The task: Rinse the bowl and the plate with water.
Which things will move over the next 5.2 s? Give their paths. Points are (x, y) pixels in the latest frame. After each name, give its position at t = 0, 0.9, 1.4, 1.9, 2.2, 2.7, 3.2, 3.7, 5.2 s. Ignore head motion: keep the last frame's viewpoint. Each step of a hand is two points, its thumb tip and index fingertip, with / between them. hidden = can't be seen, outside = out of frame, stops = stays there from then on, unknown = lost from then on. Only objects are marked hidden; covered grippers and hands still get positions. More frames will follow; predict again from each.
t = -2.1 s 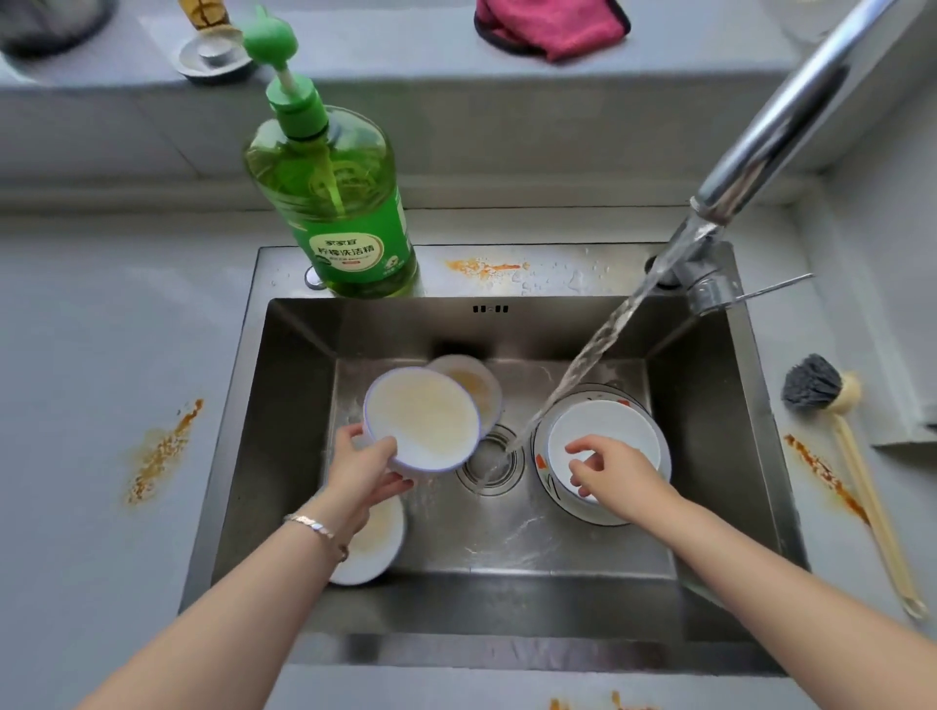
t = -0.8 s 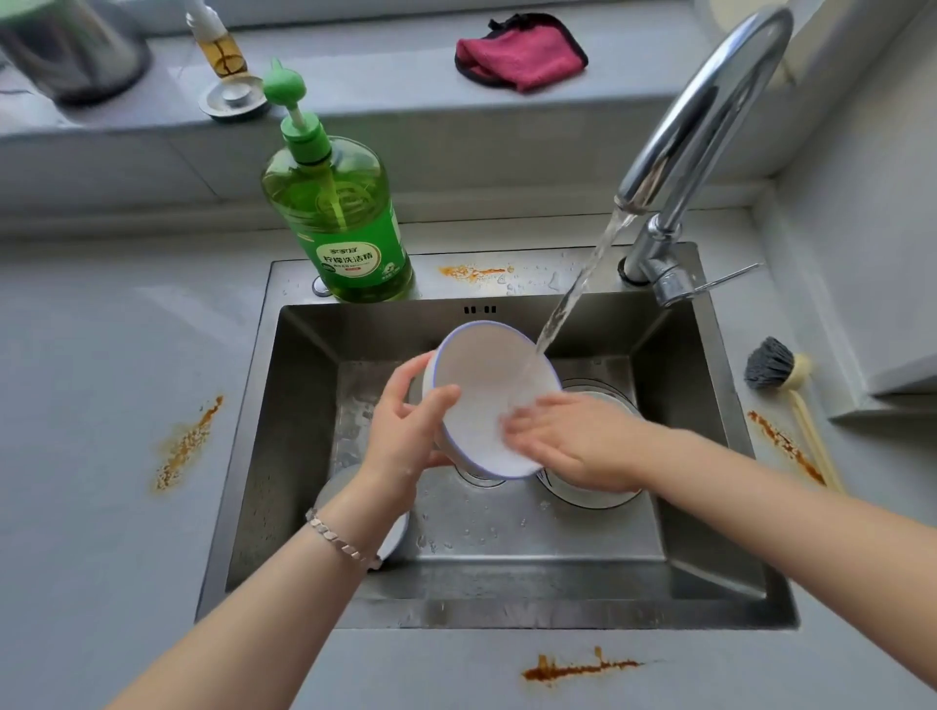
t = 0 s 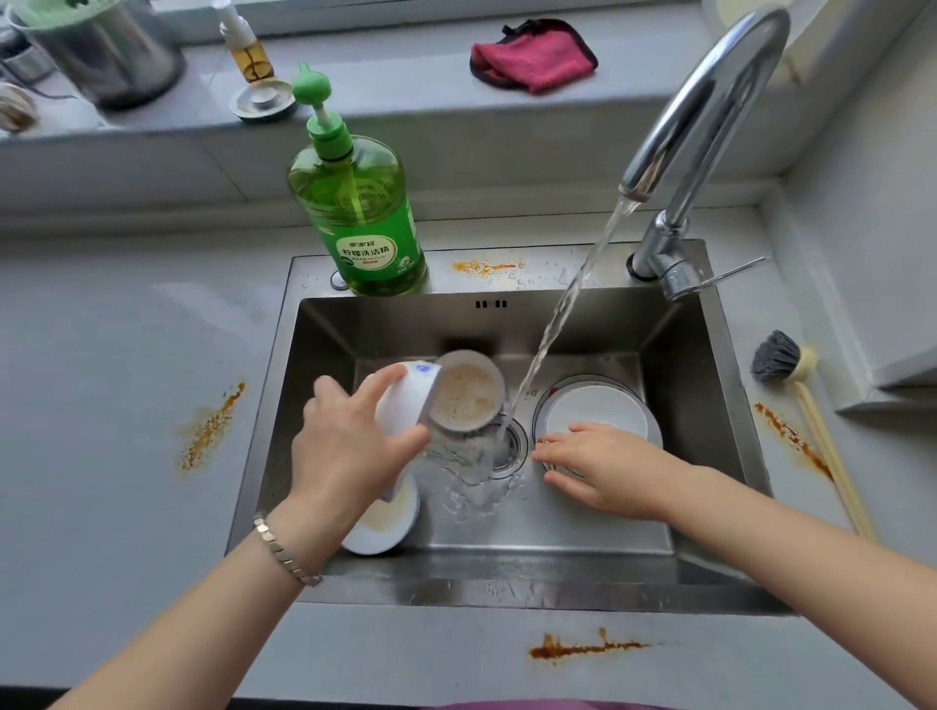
white bowl with blue rim: (406, 417) (547, 373) (539, 361) (569, 336) (562, 334) (546, 312) (524, 365) (532, 383) (590, 426)
left hand: (423, 420)/(397, 357) (529, 319)/(524, 285) (562, 330)/(555, 286) (579, 384)/(553, 315) (567, 335)/(531, 275) (497, 274)/(521, 340) (478, 348)/(478, 322) (419, 393)/(437, 414) (429, 471)/(434, 470)
right hand: (538, 466)/(523, 451) (559, 310)/(546, 367) (563, 302)/(540, 346) (630, 286)/(600, 318) (601, 278)/(573, 325) (582, 276)/(584, 335) (586, 355)/(557, 361) (575, 387)/(581, 353) (636, 440)/(630, 443)

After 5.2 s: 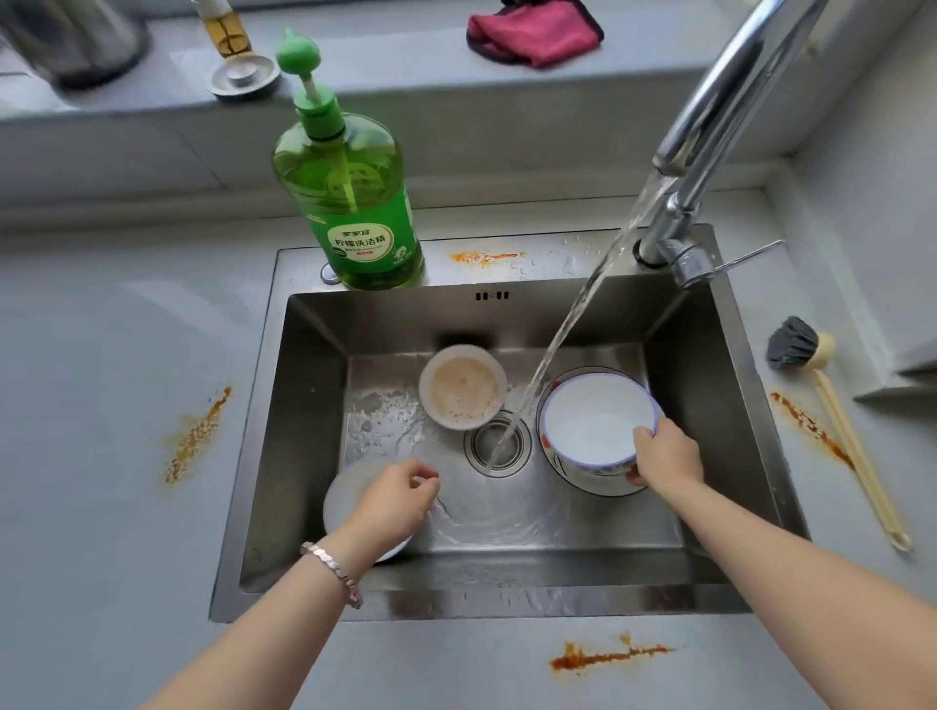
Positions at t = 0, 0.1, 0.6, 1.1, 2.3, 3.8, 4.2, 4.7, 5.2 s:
white bowl with blue flowers: (366, 508) (366, 508) (366, 508) (333, 487) (556, 369) (531, 363) (544, 347) (544, 362) (498, 397)
left hand: (435, 475)/(440, 473) (433, 480)/(439, 477) (405, 483)/(411, 484) (345, 481)/(352, 482) (459, 360)/(479, 353) (468, 319)/(470, 311) (478, 316)/(484, 310) (476, 306)/(489, 334) (402, 339)/(431, 382)
right hand: (648, 434)/(641, 437) (650, 443)/(642, 440) (591, 461)/(600, 434) (405, 501)/(418, 474) (511, 442)/(490, 445) (549, 479)/(467, 420) (552, 473)/(476, 425) (563, 378)/(490, 366) (489, 419)/(498, 437)

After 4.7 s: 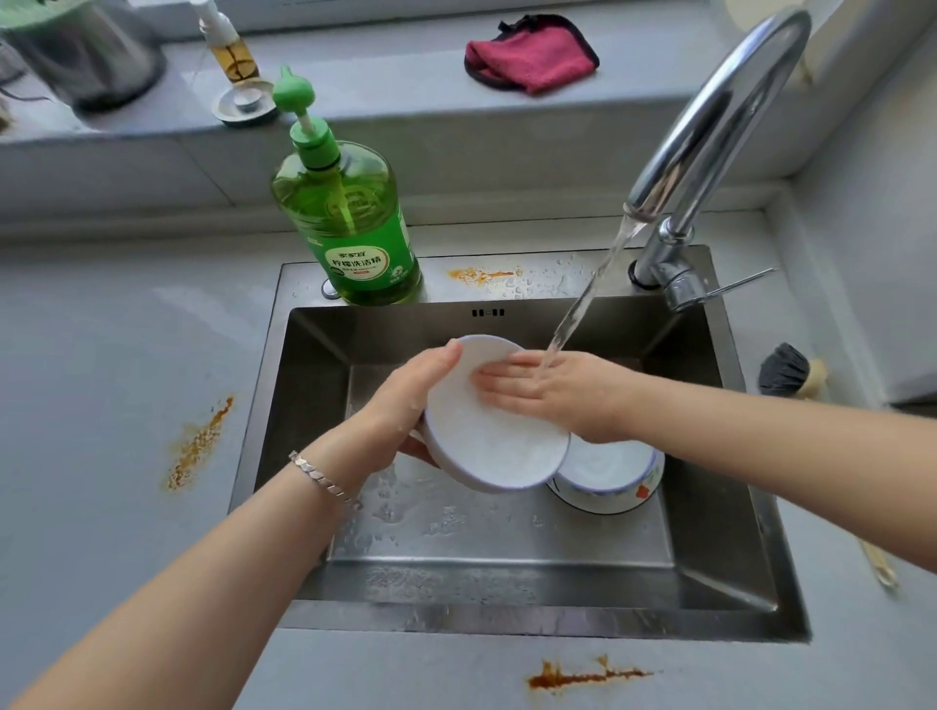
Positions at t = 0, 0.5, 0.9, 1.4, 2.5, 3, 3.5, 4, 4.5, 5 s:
white bowl with blue flowers: (495, 413) (451, 428) (546, 395) (547, 373) (517, 359) (543, 397) (532, 376) (525, 387) (508, 480) (432, 502)
left hand: (460, 334)/(475, 359) (390, 362)/(419, 403) (526, 355)/(523, 315) (513, 314)/(519, 291) (492, 350)/(488, 351) (481, 339)/(505, 380) (490, 367)/(466, 324) (417, 422)/(422, 416) (393, 489)/(403, 486) (336, 483)/(344, 476)
right hand: (549, 400)/(477, 387) (471, 443)/(479, 461) (557, 367)/(556, 384) (582, 335)/(570, 350) (540, 329)/(542, 343) (550, 434)/(571, 356) (600, 369)/(566, 387) (568, 417)/(577, 362) (519, 513)/(501, 432) (452, 497)/(462, 456)

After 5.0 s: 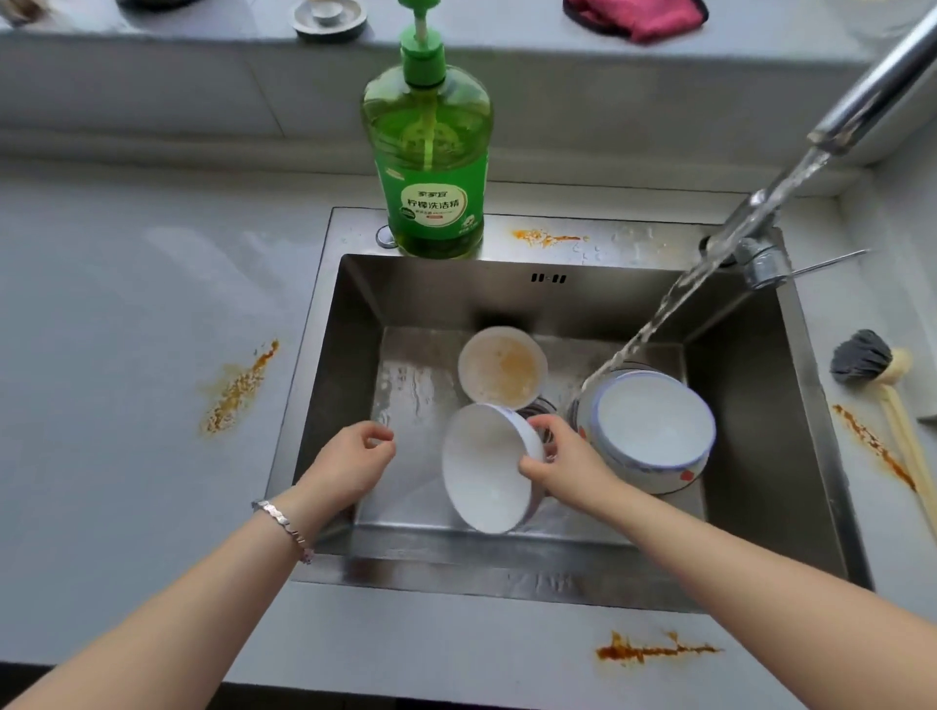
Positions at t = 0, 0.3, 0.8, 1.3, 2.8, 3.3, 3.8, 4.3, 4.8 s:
white bowl with blue flowers: (492, 467) (429, 471) (428, 488) stops
white bowl with blue rim: (502, 369) (502, 369) (502, 369) (488, 372) (572, 364) (615, 356) (608, 352) (526, 349) (632, 393)
left hand: (393, 439)/(397, 433) (378, 438)/(381, 429) (387, 445)/(393, 439) (401, 429)/(402, 420) (549, 331)/(525, 303) (556, 345)/(558, 316) (557, 328)/(549, 296) (525, 322)/(495, 284) (578, 352)/(586, 348)
right hand: (516, 462)/(522, 423) (463, 462)/(464, 443) (477, 421)/(496, 429) (492, 414)/(513, 399) (611, 384)/(591, 351) (596, 379)/(571, 355) (635, 423)/(596, 387) (640, 431)/(610, 376) (640, 389)/(577, 391)

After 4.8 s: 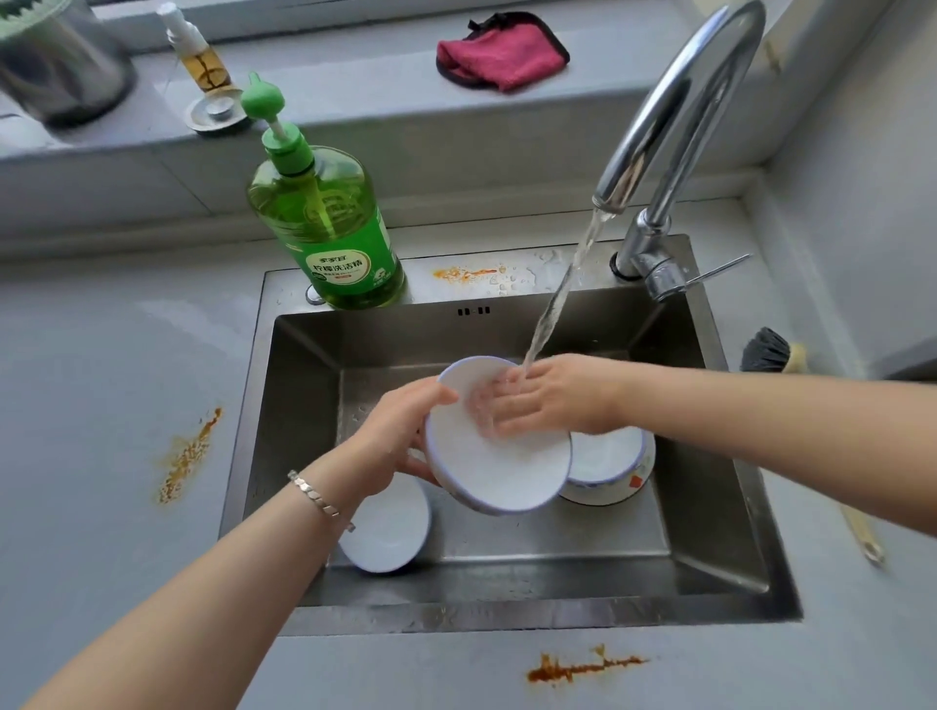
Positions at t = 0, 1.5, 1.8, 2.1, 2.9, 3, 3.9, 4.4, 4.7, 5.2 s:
white bowl with blue rim: (498, 435) (536, 375) (542, 385) (567, 393) (526, 419) (527, 408) (501, 374) (508, 387) (450, 433) (370, 479)
left hand: (460, 398)/(473, 390) (520, 351)/(505, 315) (519, 359)/(508, 361) (566, 370)/(534, 353) (484, 408)/(495, 399) (487, 405)/(489, 361) (441, 341)/(453, 329) (455, 348)/(459, 331) (448, 387)/(429, 367) (400, 471)/(367, 416)
right hand: (544, 416)/(484, 426) (575, 324)/(550, 343) (576, 342)/(549, 356) (595, 385)/(581, 385) (534, 475)/(534, 385) (557, 400)/(568, 363) (680, 292)/(737, 276) (682, 283)/(704, 250) (612, 414)/(596, 398) (530, 493)/(515, 478)

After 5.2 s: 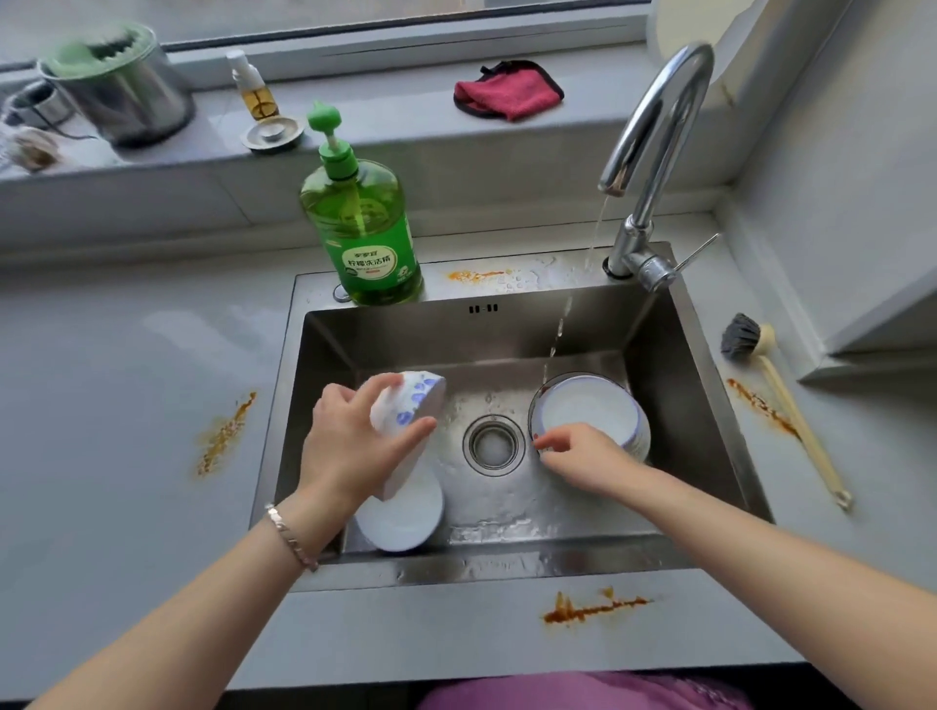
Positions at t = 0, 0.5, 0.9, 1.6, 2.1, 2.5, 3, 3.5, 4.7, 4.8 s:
white bowl with blue flowers: (398, 507) (398, 507) (403, 504) (412, 416) (475, 436) (511, 407) (458, 283) (427, 257) (157, 388) (137, 369)
white bowl with blue rim: (406, 427) (441, 466) (486, 469) (486, 398) (504, 410) (525, 397) (474, 335) (449, 322) (167, 377) (147, 358)
left hand: (433, 417)/(402, 375) (377, 430)/(390, 453) (371, 493)/(376, 488) (375, 445)/(377, 397) (443, 444)/(434, 399) (487, 413)/(463, 367) (416, 368)/(365, 269) (391, 353)/(320, 245) (107, 393)/(113, 385) (89, 373)/(96, 371)
right hand: (541, 452)/(527, 443) (492, 462)/(466, 427) (528, 467)/(512, 429) (543, 416)/(527, 363) (559, 407)/(535, 374) (584, 387)/(557, 349) (546, 322)/(547, 239) (525, 303)/(528, 214) (218, 369)/(185, 360) (191, 353)/(170, 340)

